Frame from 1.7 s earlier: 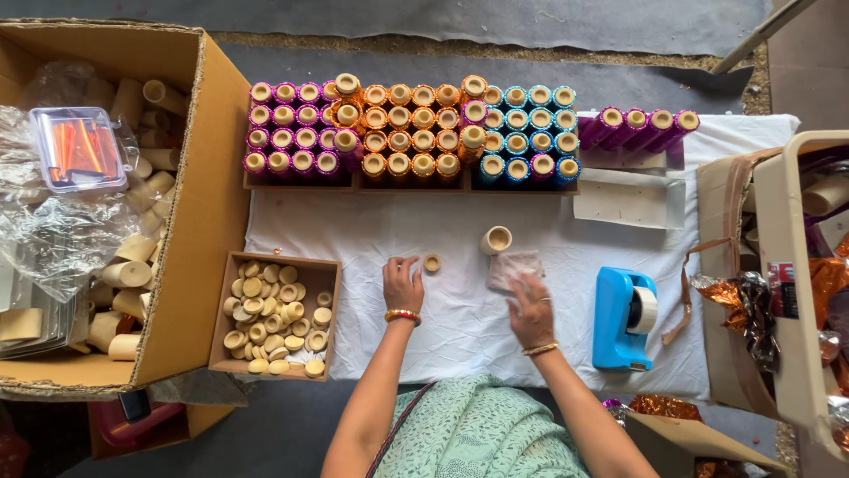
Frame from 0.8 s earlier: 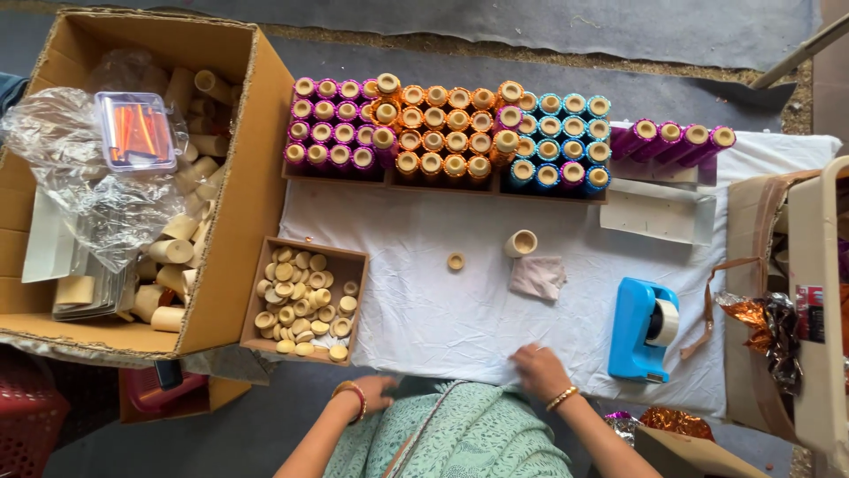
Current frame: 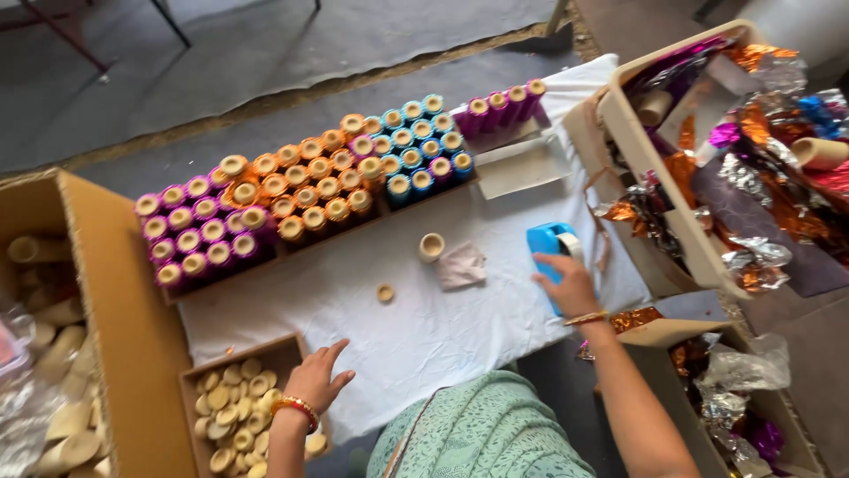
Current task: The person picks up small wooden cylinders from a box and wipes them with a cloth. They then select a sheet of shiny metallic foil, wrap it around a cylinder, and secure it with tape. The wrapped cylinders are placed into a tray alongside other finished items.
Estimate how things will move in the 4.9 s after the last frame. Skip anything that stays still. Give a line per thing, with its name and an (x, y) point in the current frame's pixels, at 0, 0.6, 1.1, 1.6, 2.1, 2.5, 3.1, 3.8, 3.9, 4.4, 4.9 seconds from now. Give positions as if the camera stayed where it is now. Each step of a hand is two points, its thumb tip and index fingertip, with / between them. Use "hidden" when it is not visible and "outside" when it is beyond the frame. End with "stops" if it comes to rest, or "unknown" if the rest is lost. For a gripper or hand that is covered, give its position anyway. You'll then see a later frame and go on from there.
orange and silver foil sheet: hidden hidden hidden (749, 185) (764, 183) (686, 109) (670, 124) stops
left hand: (353, 374)/(346, 341) (397, 344)/(390, 309) (414, 338)/(409, 303) (472, 323)/(475, 288) (544, 308)/(547, 287) (550, 320)/(553, 298) (529, 328)/(532, 304) (532, 332)/(537, 306) (537, 330)/(543, 305) (637, 246)/(651, 237) (700, 183)/(711, 176)
right hand: (534, 277)/(537, 257) (752, 182)/(774, 170) (758, 192)/(764, 193) (718, 208)/(719, 211) (685, 210)/(687, 209) (619, 143)/(627, 138) (640, 150)/(645, 137) (741, 179)/(744, 183) (743, 180)/(746, 187) (731, 208)/(739, 193) (731, 229)/(728, 198)

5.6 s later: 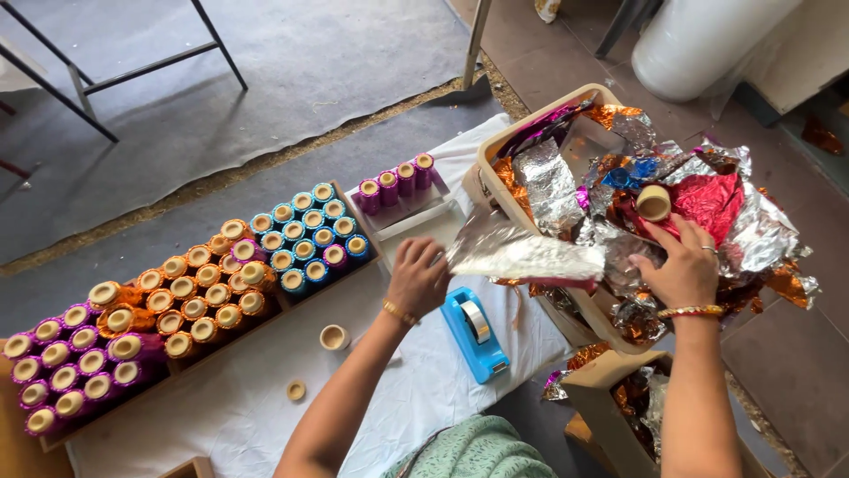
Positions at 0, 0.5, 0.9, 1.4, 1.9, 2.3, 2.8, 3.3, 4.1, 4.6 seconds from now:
red and silver foil sheet: (528, 256) (428, 268) (424, 288) (412, 286) (412, 286) (418, 281) (391, 322) (353, 390) (347, 404) (328, 406)
blue foil scrap: (629, 173) (624, 172) (650, 154) (732, 151) (728, 159) (659, 161) (659, 161) (659, 161) hidden hidden
left hand: (450, 272)/(445, 265) (387, 300)/(384, 302) (397, 335)/(391, 326) (483, 276)/(476, 257) (476, 284)/(473, 266) (433, 348)/(413, 292) (369, 352)/(369, 348) (371, 433)/(365, 412) (334, 414)/(306, 394) (363, 436)/(350, 392)
right hand: (633, 258)/(647, 226) (645, 174)/(652, 157) (654, 159)/(656, 155) (746, 151)/(754, 136) (749, 191)/(752, 176) (582, 233)/(587, 223) (439, 342)/(428, 317) (386, 387)/(381, 380) (409, 380)/(388, 367) (459, 273)/(451, 258)

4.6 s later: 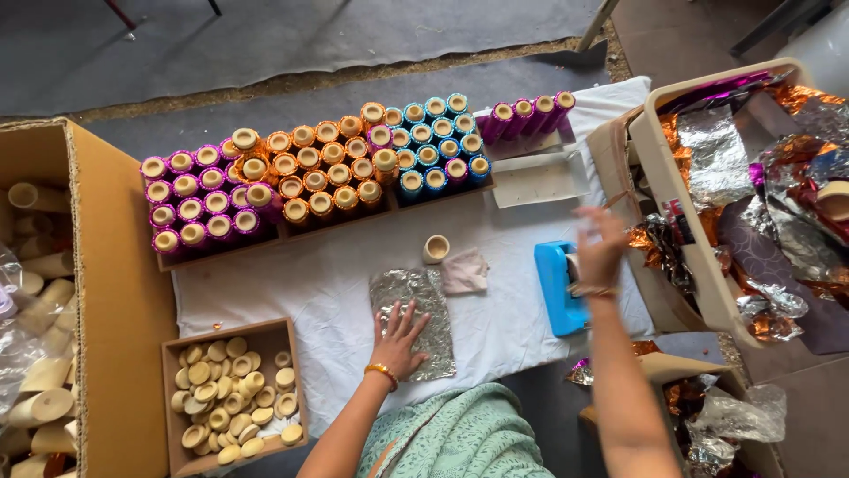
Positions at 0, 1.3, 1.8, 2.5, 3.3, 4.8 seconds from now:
wooden cylinder: (435, 248) (435, 248) (435, 248) (431, 253) (448, 281) (404, 310)
orange and silver foil sheet: (711, 155) (454, 283) (394, 300) (377, 334) stops
red and silver foil sheet: (411, 319) (331, 307) (182, 366) (184, 400) stops
left hand: (429, 357)/(428, 314) (337, 330)/(337, 322) (218, 359)/(218, 354) (386, 381)/(393, 338) (378, 306)/(384, 300) (407, 355)/(412, 323)
right hand: (580, 230)/(578, 213) (454, 322)/(454, 320) (414, 347)/(411, 343) (439, 269)/(447, 235) (449, 298)/(458, 272) (427, 328)/(420, 303)

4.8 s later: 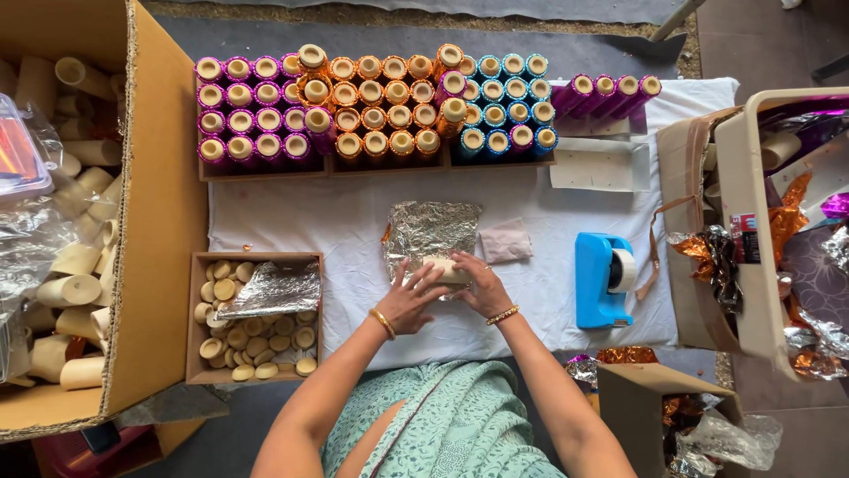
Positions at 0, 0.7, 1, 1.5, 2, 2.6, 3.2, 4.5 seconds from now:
wooden cylinder: (443, 270) (447, 268) (448, 268) (449, 265) (449, 263) (437, 258) (443, 256) (447, 238)
left hand: (431, 315)/(443, 285) (425, 274)/(426, 271) (439, 277)/(434, 259) (436, 271)/(431, 260) (436, 266)/(431, 258) (401, 265)/(398, 249) (436, 274)/(442, 254) (440, 256)/(435, 235)
right hand: (456, 292)/(455, 267) (470, 285)/(459, 261) (465, 283)/(458, 261) (457, 276)/(459, 259) (459, 283)/(453, 275) (456, 270)/(450, 252) (457, 271)/(450, 251) (459, 252)/(452, 232)

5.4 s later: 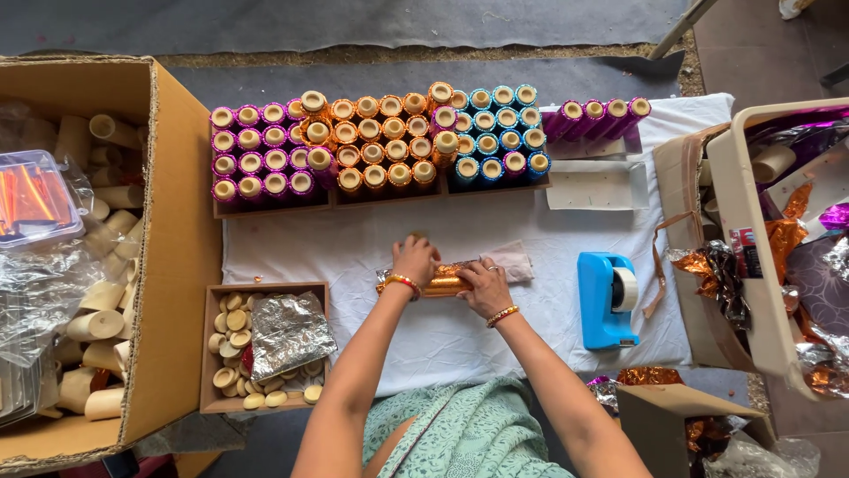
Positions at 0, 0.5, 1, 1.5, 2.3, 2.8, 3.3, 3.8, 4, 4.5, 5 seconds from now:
wooden cylinder: (444, 279) (446, 283) (449, 284) (446, 286) (432, 290) (438, 286) (445, 288) (449, 288) (448, 289) (463, 287) (461, 282)
orange and silver foil sheet: (435, 280) (438, 282) (440, 284) (441, 286) (428, 290) (434, 286) (445, 288) (449, 288) (448, 289) (463, 287) (461, 282)
left hand: (437, 264)/(437, 260) (439, 269)/(442, 270) (446, 286)/(444, 278) (446, 289)/(446, 281) (420, 301)/(404, 266) (417, 284)/(403, 266) (431, 287)/(429, 280) (431, 286)/(432, 278) (432, 286)/(430, 285) (448, 282)/(450, 281) (439, 295)/(453, 279)

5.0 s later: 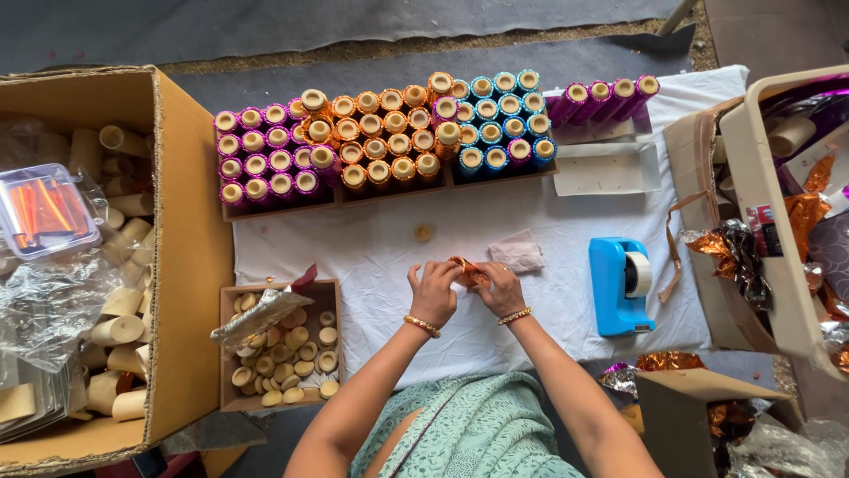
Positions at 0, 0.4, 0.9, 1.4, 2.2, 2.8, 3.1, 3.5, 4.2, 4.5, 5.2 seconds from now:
wooden cylinder: (468, 274) (461, 277) (458, 279) (443, 291) (441, 290) (454, 288) stops
orange and silver foil sheet: (468, 274) (461, 277) (458, 279) (443, 291) (441, 290) (454, 288) stops
red and silver foil sheet: (265, 311) (265, 311) (292, 336) (293, 327) stops
left hand: (446, 288)/(459, 271) (367, 272)/(376, 262) (329, 381)/(310, 320) (433, 291)/(437, 275) (436, 295)/(415, 268) (442, 296)/(452, 270) (444, 297)/(456, 278) (445, 297)/(457, 278) (443, 296)/(454, 279) (443, 296)/(453, 276) (450, 299)/(452, 278)
right hand: (469, 289)/(474, 266) (468, 291)/(471, 268) (465, 292)/(469, 270) (453, 299)/(447, 282) (456, 298)/(448, 280) (457, 295)/(453, 281) (496, 291)/(500, 271) (466, 303)/(462, 273) (467, 294)/(461, 279) stops

